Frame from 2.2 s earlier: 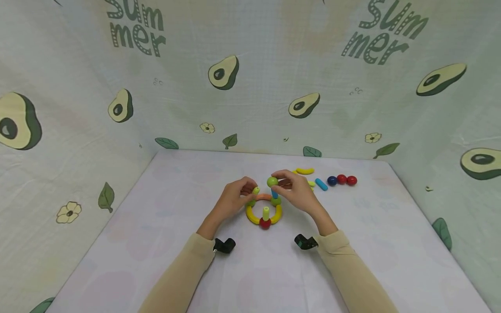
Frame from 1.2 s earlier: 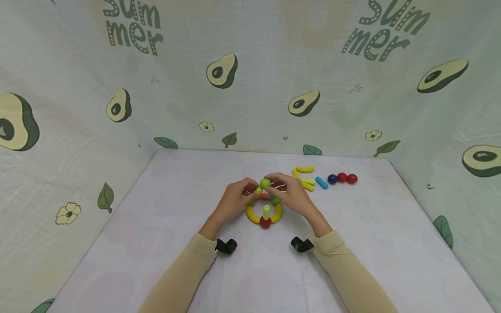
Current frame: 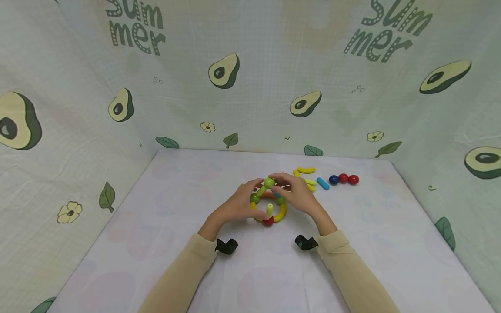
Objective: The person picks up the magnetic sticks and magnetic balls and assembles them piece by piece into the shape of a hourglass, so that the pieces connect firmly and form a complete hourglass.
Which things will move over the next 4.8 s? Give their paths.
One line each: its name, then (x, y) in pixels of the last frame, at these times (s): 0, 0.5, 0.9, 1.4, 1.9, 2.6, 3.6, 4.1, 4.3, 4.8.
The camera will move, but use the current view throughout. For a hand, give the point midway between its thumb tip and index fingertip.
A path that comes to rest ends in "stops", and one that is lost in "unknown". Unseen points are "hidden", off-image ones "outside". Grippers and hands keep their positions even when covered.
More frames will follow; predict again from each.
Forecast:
green magnetic ball: (269, 183) (270, 184) (270, 185) (270, 189) stops
right hand: (272, 184) (273, 191) (272, 194) (272, 196) (272, 198) (272, 196) (302, 182) (322, 182) (322, 184) (326, 190)

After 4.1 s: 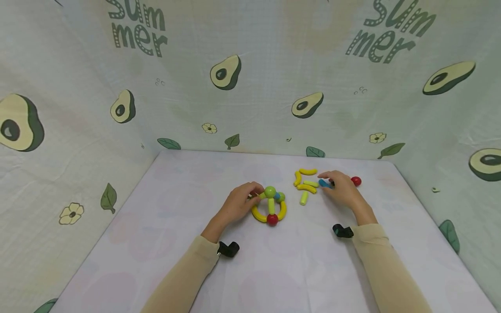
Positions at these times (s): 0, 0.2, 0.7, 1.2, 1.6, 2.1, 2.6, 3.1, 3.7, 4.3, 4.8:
light blue magnetic stick: (325, 183) (324, 184) (325, 190) (322, 187) (302, 179) (279, 177) (273, 179) stops
left hand: (263, 197) (263, 197) (263, 197) (264, 197) (264, 197) (264, 197) (263, 196) (264, 197) (264, 195) (268, 182) (269, 181)
right hand: (324, 184) (324, 186) (328, 192) (324, 189) (304, 180) (282, 179) (275, 180) stops

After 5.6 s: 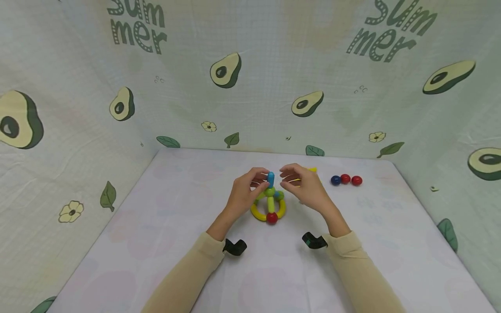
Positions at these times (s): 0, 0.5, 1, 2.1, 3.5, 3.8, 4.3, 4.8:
dark blue magnetic ball: (335, 180) (335, 180) (336, 180) (319, 176) (272, 170) stops
left hand: (270, 180) (271, 180) (271, 180) (271, 180) (269, 178) (268, 173) stops
right hand: (283, 178) (326, 176) (335, 182) (321, 178) (275, 172) (276, 172) (277, 172) (287, 177)

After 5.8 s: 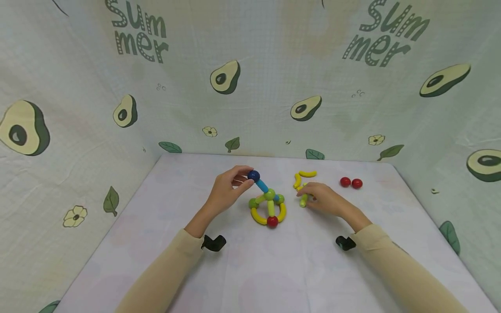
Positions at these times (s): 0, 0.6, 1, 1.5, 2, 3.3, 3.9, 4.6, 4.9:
light green magnetic stick: (304, 201) (304, 204) (292, 194) (278, 182) (272, 182) stops
right hand: (304, 203) (304, 208) (293, 199) (279, 185) (274, 184) (272, 185) (311, 182) (343, 185) (343, 186)

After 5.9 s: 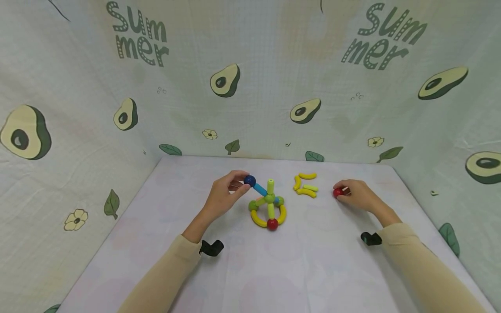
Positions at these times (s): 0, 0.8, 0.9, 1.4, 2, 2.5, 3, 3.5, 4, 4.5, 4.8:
red magnetic ball: (338, 193) (331, 187) (326, 183) (294, 174) (275, 175) stops
right hand: (339, 195) (332, 189) (328, 185) (296, 176) (275, 177) (273, 179) (276, 178) (303, 180) (309, 188) (308, 194) (308, 196)

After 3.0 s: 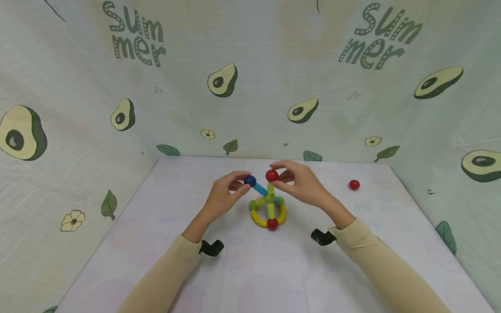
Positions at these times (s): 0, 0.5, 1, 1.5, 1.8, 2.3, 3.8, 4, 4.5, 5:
yellow curved magnetic stick: (305, 191) (305, 191) (304, 190) (304, 192) (305, 196) (304, 196) (270, 156) (269, 155) (268, 159) (266, 165)
right hand: (274, 177) (301, 179) (307, 188) (306, 194) (306, 196) (306, 198) (270, 156) (270, 157) (268, 161) (265, 167)

